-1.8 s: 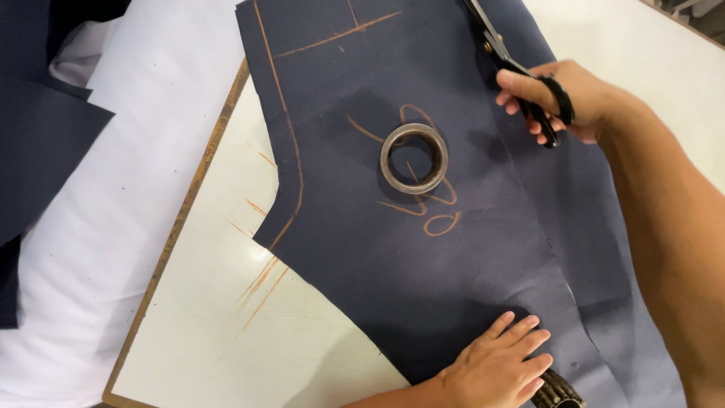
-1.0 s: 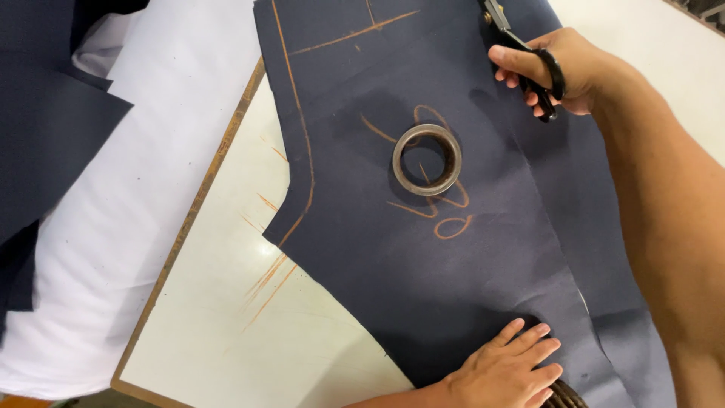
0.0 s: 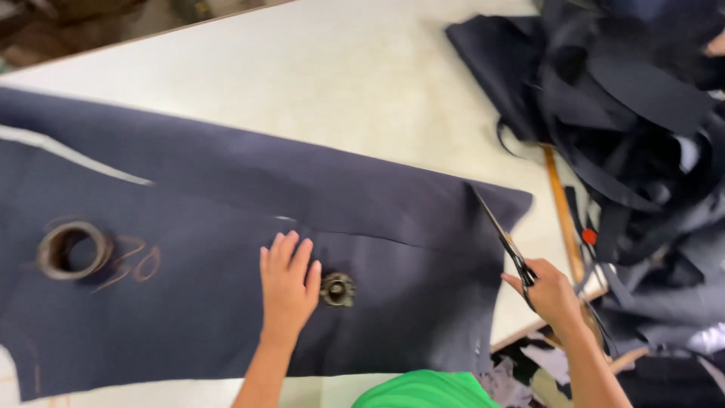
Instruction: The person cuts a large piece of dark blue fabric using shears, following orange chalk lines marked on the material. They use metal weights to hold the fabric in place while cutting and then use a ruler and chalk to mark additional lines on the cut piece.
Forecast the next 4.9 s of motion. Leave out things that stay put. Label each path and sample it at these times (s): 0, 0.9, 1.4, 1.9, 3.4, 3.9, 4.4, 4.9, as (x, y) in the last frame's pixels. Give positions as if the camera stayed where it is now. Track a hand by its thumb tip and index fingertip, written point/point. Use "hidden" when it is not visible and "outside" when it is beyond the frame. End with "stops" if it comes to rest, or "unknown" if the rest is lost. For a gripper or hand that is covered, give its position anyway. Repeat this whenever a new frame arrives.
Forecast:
black-handled tailor's shears: (511, 249) (513, 220) (509, 237) (508, 219) (510, 210) (540, 209) stops
dark blue trouser panel marked S-30: (232, 295) (232, 295) (232, 295) (232, 295) (255, 329) (279, 342) (295, 281) (302, 261)
dark blue fabric offcut: (306, 181) (361, 77) (679, 16) (637, 76) hidden hidden hidden hidden
left hand: (316, 261)/(309, 240) (329, 45)/(332, 49) outside (208, 296)/(180, 283) (281, 375)/(250, 356) (365, 311)/(332, 279) (381, 250)/(349, 220) (302, 270)/(271, 249)
right hand: (505, 276)/(520, 268) (505, 257)/(512, 227) (503, 281)/(509, 253) (506, 260)/(509, 237) (482, 244)/(488, 225) (530, 231)/(533, 215) (531, 231)/(533, 212) (563, 227)/(565, 218)

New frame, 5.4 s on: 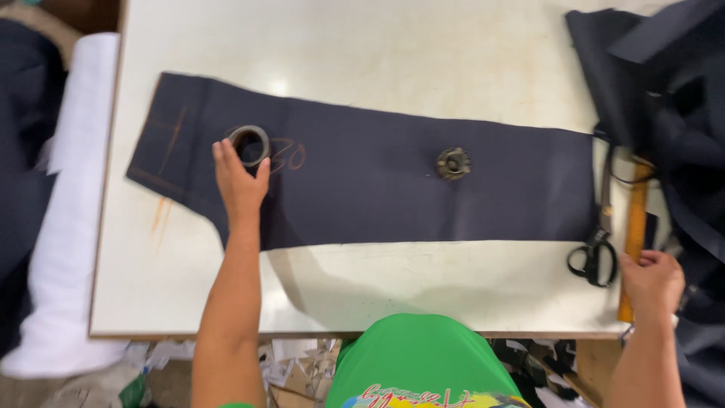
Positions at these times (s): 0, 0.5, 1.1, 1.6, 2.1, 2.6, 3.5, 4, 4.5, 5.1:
dark blue trouser panel marked S-30: (357, 176) (357, 176) (357, 176) (365, 175) (351, 182) (348, 203) stops
metal ring weight: (248, 146) (281, 134) (418, 76) (443, 105) stops
orange wooden ruler: (634, 238) (586, 262) (538, 250) (539, 248) (536, 249) (508, 262) (360, 246) (298, 246) (311, 258) (281, 265)
small round orange chalk: (657, 277) (657, 277) (657, 277) (657, 277) (657, 277) (657, 277) (657, 277) (643, 274) (668, 270) (401, 284)
left hand: (266, 160)/(225, 140) (275, 146)/(238, 124) (425, 95)/(399, 60) (326, 201)/(315, 178) (321, 220)/(310, 197) (316, 259)/(311, 236) (368, 249)/(379, 250) (304, 237)/(312, 236) (328, 270)/(335, 267) (293, 304)/(301, 299)
right hand: (629, 258)/(643, 256) (575, 280)/(581, 272) (537, 267)/(549, 262) (539, 267)/(549, 262) (538, 265)/(547, 259) (509, 275)/(516, 269) (409, 273)/(403, 260) (641, 277)/(655, 268) (675, 266)/(675, 265) (408, 282)/(408, 274)

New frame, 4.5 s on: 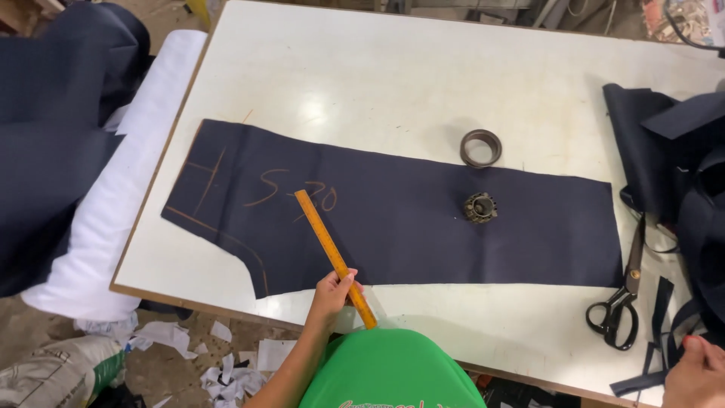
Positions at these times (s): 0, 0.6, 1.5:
orange wooden ruler: (336, 261) (307, 261) (266, 186)
small round orange chalk: (687, 341) (417, 303) (435, 299)
left hand: (351, 274)/(357, 274) (312, 300)/(319, 298) (228, 251)/(232, 233)
right hand: (694, 337)/(695, 337) (426, 302)/(426, 295) (432, 290)/(438, 288)

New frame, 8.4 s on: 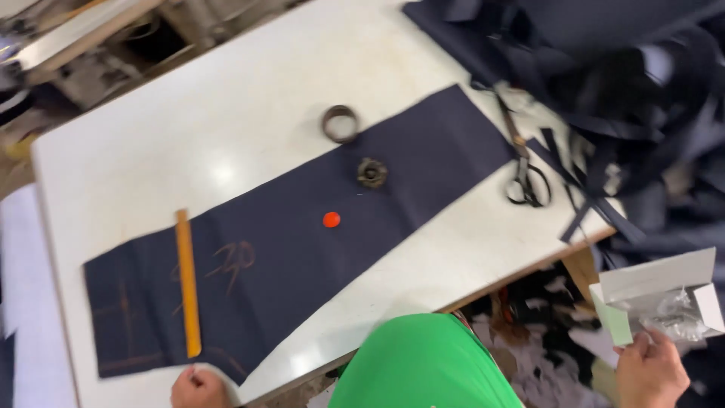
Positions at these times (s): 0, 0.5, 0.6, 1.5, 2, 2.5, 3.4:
small white cardboard box: (659, 304) (420, 273) (400, 285) (374, 300) (327, 314) (250, 361) (120, 321)
left hand: (195, 375)/(190, 365) (197, 372)/(197, 367) (196, 372)/(195, 367) (355, 324)/(335, 290) (301, 337)/(291, 301) (237, 357)/(216, 332) (76, 326)/(80, 320)
right hand: (645, 334)/(649, 324) (451, 285)/(447, 284) (431, 293)/(427, 288) (399, 304)/(395, 299) (358, 319)/(347, 311) (285, 367)/(277, 361) (332, 304)/(335, 282)

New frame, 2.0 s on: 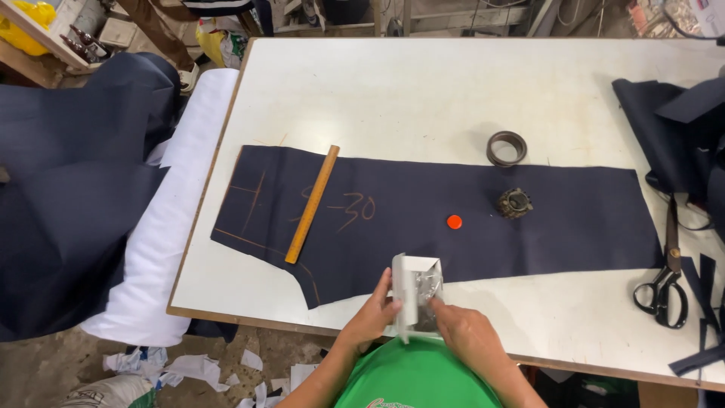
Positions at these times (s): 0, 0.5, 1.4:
small white cardboard box: (418, 297) (337, 295) (250, 204)
left hand: (399, 301)/(387, 269) (337, 285)/(317, 257) (225, 189)/(222, 187)
right hand: (440, 318)/(433, 305) (362, 318)/(358, 309) (423, 292)/(434, 276)

